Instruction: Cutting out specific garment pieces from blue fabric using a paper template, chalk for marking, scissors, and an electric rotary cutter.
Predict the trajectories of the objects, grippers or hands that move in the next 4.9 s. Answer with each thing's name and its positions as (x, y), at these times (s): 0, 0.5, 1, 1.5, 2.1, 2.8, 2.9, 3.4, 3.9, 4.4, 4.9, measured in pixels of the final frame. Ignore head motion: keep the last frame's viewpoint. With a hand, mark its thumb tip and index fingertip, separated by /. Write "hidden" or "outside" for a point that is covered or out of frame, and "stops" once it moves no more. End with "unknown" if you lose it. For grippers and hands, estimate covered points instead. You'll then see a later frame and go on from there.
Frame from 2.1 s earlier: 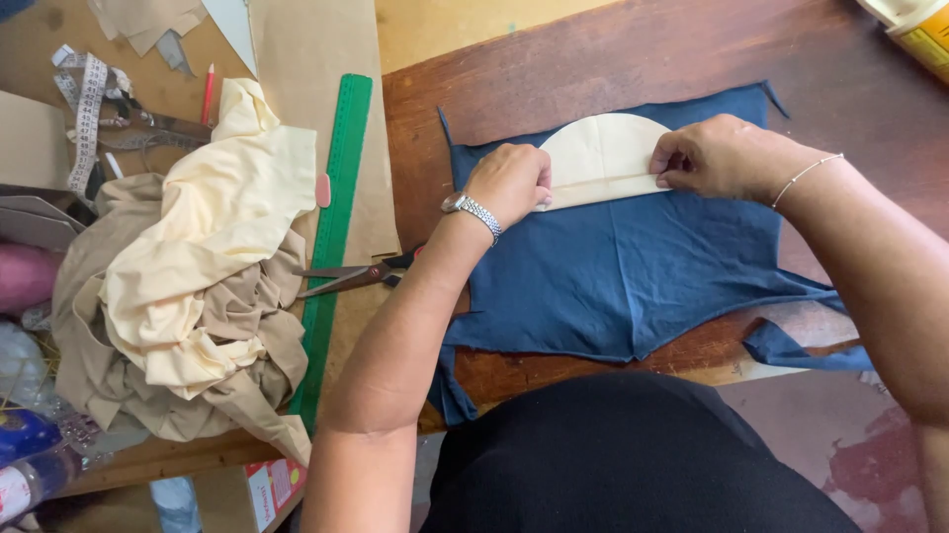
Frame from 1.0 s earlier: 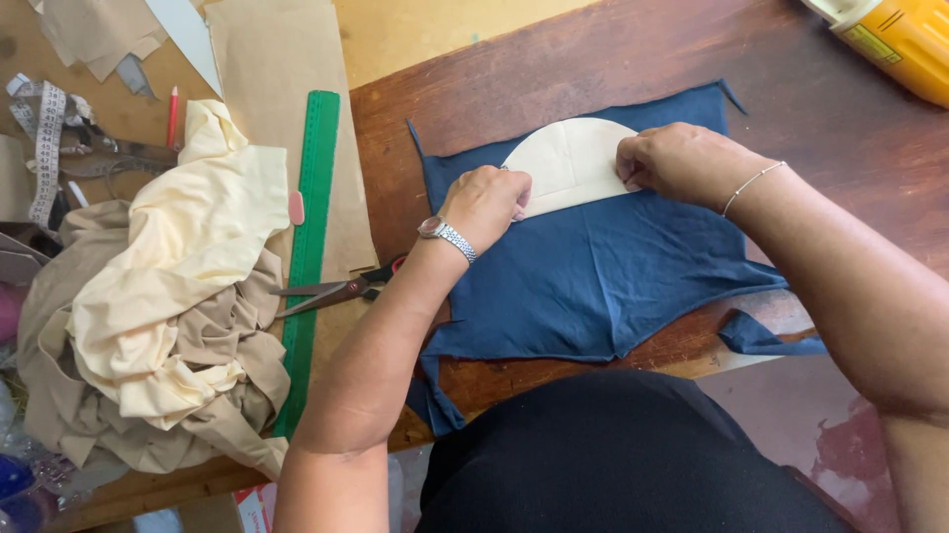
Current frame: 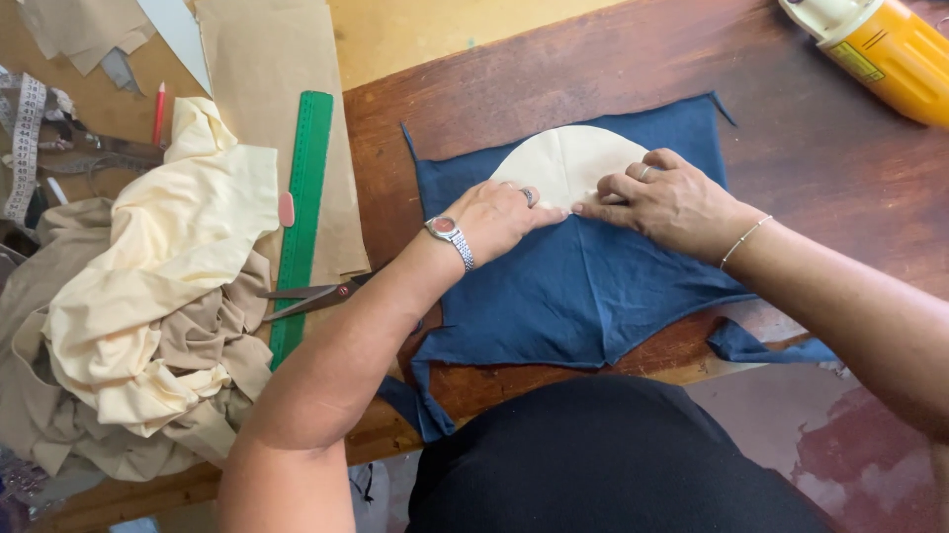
orange-pink tailor's chalk: (286, 209) (286, 209) (286, 209) (286, 209) (447, 272) (635, 347) (640, 349) (681, 196) (665, 199) (661, 202) (682, 197)
left hand: (528, 210)/(560, 215) (467, 230)/(495, 230) (480, 234)/(486, 255) (428, 277)/(442, 289) (295, 188)/(298, 202) (606, 188)/(607, 155) (592, 192)/(596, 157) (569, 193)/(571, 157) (568, 194)/(572, 167) (572, 189)/(576, 164) (622, 186)/(635, 176)
right hand: (616, 214)/(586, 206) (679, 207)/(634, 197) (679, 205)/(641, 194) (670, 195)/(648, 186) (598, 331)/(579, 325) (642, 327)/(611, 336) (644, 325)/(614, 323) (654, 204)/(645, 178) (641, 215)/(636, 179) (639, 219)/(633, 183) (664, 205)/(650, 176)

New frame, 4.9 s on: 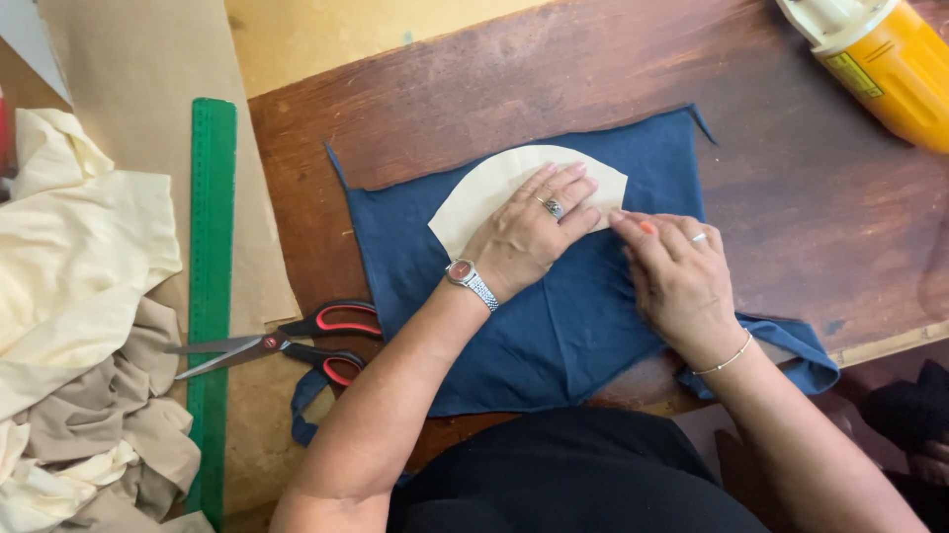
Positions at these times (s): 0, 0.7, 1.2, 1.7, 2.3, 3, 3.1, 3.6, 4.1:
orange-pink tailor's chalk: (648, 228) (644, 210) (631, 217) (638, 175) (621, 167) (593, 157) (585, 152) (541, 139) (565, 108)
right hand: (628, 247)/(613, 214) (637, 213)/(641, 198) (628, 233)/(638, 204) (635, 190)/(648, 162) (617, 169)/(633, 170) (610, 166)/(608, 158) (598, 160)/(597, 154) (545, 142)/(548, 142) (560, 121)/(563, 112)

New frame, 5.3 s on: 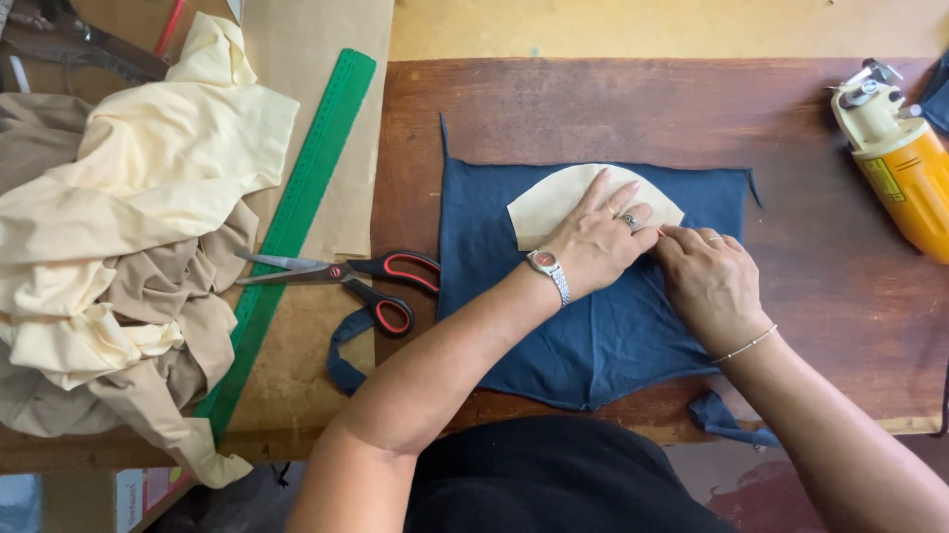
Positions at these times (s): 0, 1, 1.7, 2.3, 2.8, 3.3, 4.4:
orange-pink tailor's chalk: (663, 232) (603, 164) (544, 178) (487, 207) (522, 187) (545, 174) hidden
left hand: (643, 250)/(650, 229) (626, 309)/(630, 239) (625, 309)/(626, 242) (626, 304)/(613, 255) (623, 306)/(626, 239) (623, 307)/(625, 244) (629, 306)/(619, 260)
right hand: (662, 250)/(662, 250) (620, 163)/(618, 162) (559, 169)/(559, 174) (495, 196)/(497, 207) (537, 179)/(535, 188) (566, 163)/(558, 171) (483, 250)/(502, 251)

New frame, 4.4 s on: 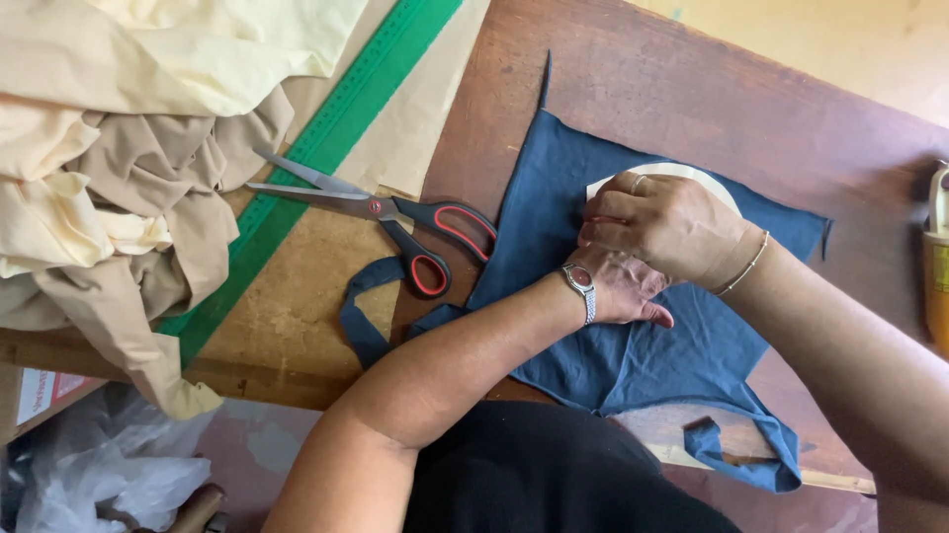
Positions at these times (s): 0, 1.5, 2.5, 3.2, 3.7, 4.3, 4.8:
cream paper sleeve template: (660, 219) (660, 219) (660, 219) (660, 219) (664, 210) (639, 319) (638, 310)
orange-pink tailor's chalk: hidden (682, 366) hidden (782, 302) (755, 372) (720, 369) (692, 349)
left hand: (688, 327)/(681, 274) (674, 249)/(688, 259) (687, 242)/(693, 272) (665, 233)/(683, 257) (650, 250)/(678, 240) (621, 376)/(636, 353) (626, 358)/(636, 345)
right hand: (580, 234)/(597, 239) (711, 289)/(719, 294) (650, 266)/(633, 250) (791, 309)/(799, 300) (761, 379)/(767, 372) (696, 393)/(708, 372) (667, 378)/(682, 352)

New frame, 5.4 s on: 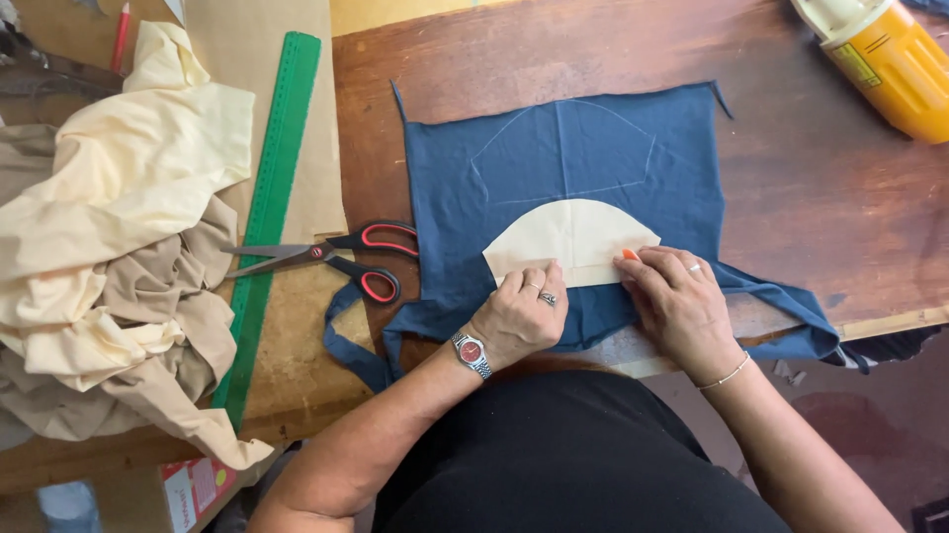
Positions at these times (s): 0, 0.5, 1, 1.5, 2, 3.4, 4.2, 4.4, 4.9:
orange-pink tailor's chalk: (629, 256) (625, 257) (626, 259) (627, 259) (633, 260) (663, 263) (681, 216) (666, 226) (655, 231)
left hand: (553, 285)/(555, 277) (552, 281)/(558, 271) (577, 266)/(579, 260) (572, 265)/(572, 264) (585, 267)/(579, 265) (604, 284)/(639, 266) (599, 281)/(638, 269) (597, 284)/(640, 270) (599, 290)/(638, 272)
right hand: (628, 282)/(619, 265) (623, 276)/(618, 264) (623, 276)/(617, 266) (627, 275)/(618, 266) (635, 275)/(625, 264) (665, 274)/(666, 249) (677, 228)/(692, 211) (670, 230)/(674, 225) (661, 238)/(666, 233)

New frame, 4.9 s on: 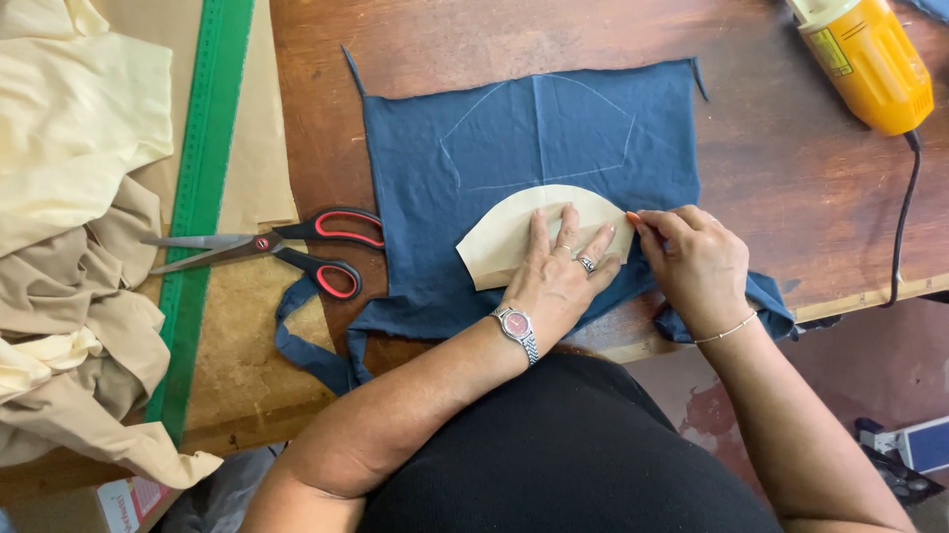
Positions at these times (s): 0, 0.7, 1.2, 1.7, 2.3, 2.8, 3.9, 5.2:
orange-pink tailor's chalk: (633, 218) (611, 200) (579, 186) (534, 187) (488, 206) (456, 234) (599, 271) hidden
left hand: (576, 280)/(616, 261) (577, 282)/(620, 260) (575, 282)/(616, 261) (579, 283)/(613, 258) (573, 277)/(604, 247) (581, 272)/(607, 243) (589, 266)/(599, 241) (517, 251)/(562, 273)
right hand: (639, 225)/(644, 220) (621, 212)/(625, 205) (592, 196)/(592, 187) (552, 186)/(554, 190) (506, 203)/(503, 203) (469, 230)/(470, 227) (602, 275)/(610, 273) (460, 273)/(479, 270)

